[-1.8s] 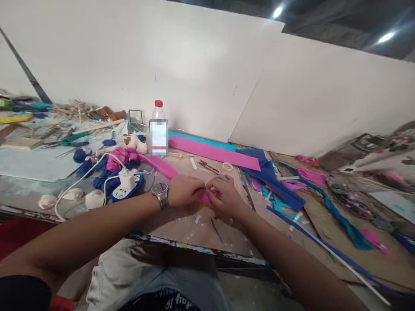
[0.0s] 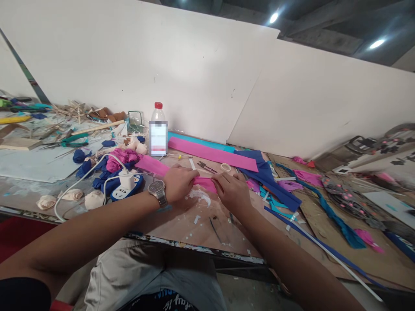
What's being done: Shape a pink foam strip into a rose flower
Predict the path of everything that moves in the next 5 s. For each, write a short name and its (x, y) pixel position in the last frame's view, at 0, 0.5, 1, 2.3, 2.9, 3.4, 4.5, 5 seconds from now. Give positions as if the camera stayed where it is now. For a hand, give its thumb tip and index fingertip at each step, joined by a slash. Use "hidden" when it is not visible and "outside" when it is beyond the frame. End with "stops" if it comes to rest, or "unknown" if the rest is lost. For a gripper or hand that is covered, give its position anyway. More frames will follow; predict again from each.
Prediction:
pink foam strip: (202, 183) (202, 190) (202, 192) (201, 200) stops
left hand: (194, 179)/(197, 178) (196, 188)/(202, 181) (193, 188)/(201, 180) (201, 188)/(198, 193) (204, 189)/(201, 192) (202, 188)/(198, 190) (202, 188)/(195, 195) (200, 188)/(199, 194)
right hand: (214, 180)/(212, 180) (210, 184)/(207, 185) (209, 186)/(206, 186) (207, 190)/(205, 191) stops

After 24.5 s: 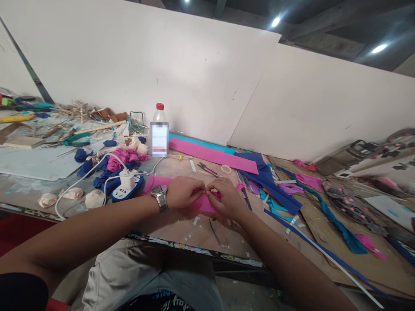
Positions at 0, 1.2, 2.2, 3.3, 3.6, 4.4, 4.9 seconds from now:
pink foam strip: (202, 203) (203, 201) (192, 207) (190, 209) (190, 210) (186, 211) (187, 210)
left hand: (204, 192)/(204, 192) (202, 189)/(200, 191) (195, 190)/(201, 194) (204, 193)/(200, 196) (204, 191)/(201, 196) (200, 190)/(200, 195) (203, 189)/(199, 195)

